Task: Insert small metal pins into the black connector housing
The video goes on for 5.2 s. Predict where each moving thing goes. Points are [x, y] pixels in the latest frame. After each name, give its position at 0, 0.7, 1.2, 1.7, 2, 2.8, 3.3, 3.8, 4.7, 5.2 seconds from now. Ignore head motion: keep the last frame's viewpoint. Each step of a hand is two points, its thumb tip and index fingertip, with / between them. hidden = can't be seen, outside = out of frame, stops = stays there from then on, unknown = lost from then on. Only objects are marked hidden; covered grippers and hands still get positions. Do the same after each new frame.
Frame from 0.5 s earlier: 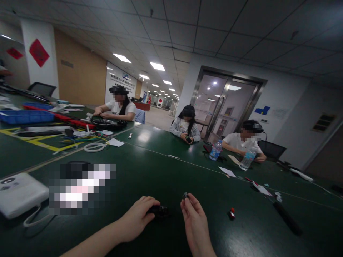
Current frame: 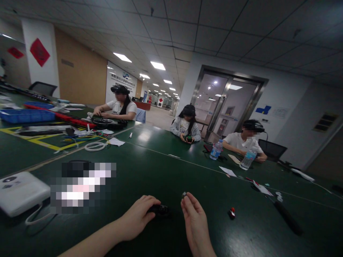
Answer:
small metal pin piece: [184, 194] [170, 202] hidden hidden hidden hidden hidden hidden [163, 210] [163, 210]
right hand: [187, 198]/[188, 193] [174, 204]/[173, 198] [165, 216]/[159, 210] [165, 217]/[159, 212] [166, 218]/[160, 212] [166, 218]/[160, 213] [165, 222]/[160, 212] [166, 223]/[162, 208] stops

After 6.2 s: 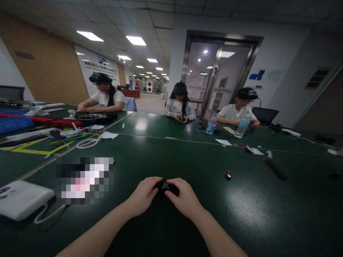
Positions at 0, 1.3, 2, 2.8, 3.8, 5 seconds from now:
small metal pin piece: [166, 185] hidden hidden [184, 171] [191, 169] [189, 169]
right hand: [168, 192]/[166, 182] [167, 194]/[163, 185] [169, 188]/[165, 181] [185, 174]/[186, 167] [192, 172]/[194, 166] [189, 172]/[192, 167]

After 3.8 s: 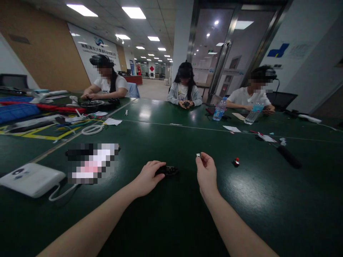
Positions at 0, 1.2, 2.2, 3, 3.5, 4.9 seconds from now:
small metal pin piece: [198, 155] [196, 155] hidden hidden [170, 167] [169, 170]
right hand: [199, 157]/[201, 152] [196, 157]/[198, 152] [172, 178]/[166, 172] [174, 180]/[168, 169] [175, 174]/[174, 160] [172, 178]/[169, 168]

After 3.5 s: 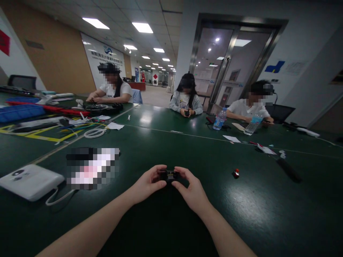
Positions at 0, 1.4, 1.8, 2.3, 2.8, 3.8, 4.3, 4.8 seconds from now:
small metal pin piece: [170, 176] [169, 179] [168, 179] [173, 175] [186, 165] [202, 164] [202, 164] [200, 163]
left hand: [165, 183]/[167, 168] [165, 187]/[168, 176] stops
right hand: [175, 183]/[174, 168] [172, 187]/[169, 176] [172, 186]/[168, 177] [176, 181]/[173, 172] [187, 170]/[187, 161] [202, 166]/[205, 161] [202, 166]/[203, 162] [199, 165]/[202, 162]

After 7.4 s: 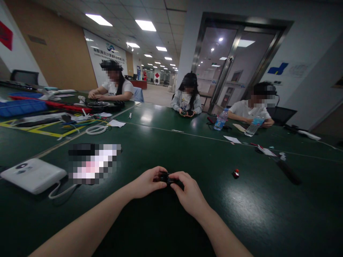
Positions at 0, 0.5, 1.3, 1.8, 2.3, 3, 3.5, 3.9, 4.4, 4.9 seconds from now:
small metal pin piece: hidden hidden hidden [169, 173] [169, 174] [170, 176] [173, 175] [174, 174] [182, 167] [190, 163]
right hand: [174, 184]/[168, 178] [174, 184]/[168, 176] [174, 185]/[169, 174] [174, 183]/[170, 174] [174, 183]/[170, 174] [172, 185]/[170, 174] [173, 184]/[169, 175] [177, 178]/[175, 170] [183, 171]/[183, 163] [190, 165]/[192, 159]

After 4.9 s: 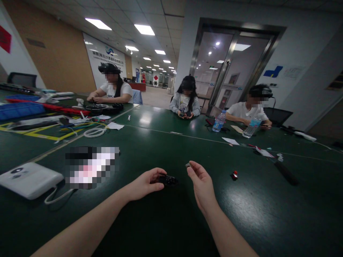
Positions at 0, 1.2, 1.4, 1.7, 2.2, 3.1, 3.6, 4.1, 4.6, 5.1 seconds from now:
small metal pin piece: [188, 165] [193, 165] [193, 165] [193, 165] [191, 165] [189, 164] [189, 164] [188, 165] [179, 170] hidden
right hand: [189, 168]/[190, 161] [196, 166]/[195, 163] [195, 165]/[195, 163] [193, 166]/[194, 163] [193, 167]/[193, 163] [191, 166]/[191, 162] [192, 166]/[191, 162] [191, 167]/[192, 162] [180, 172]/[180, 166] [171, 185]/[167, 179]

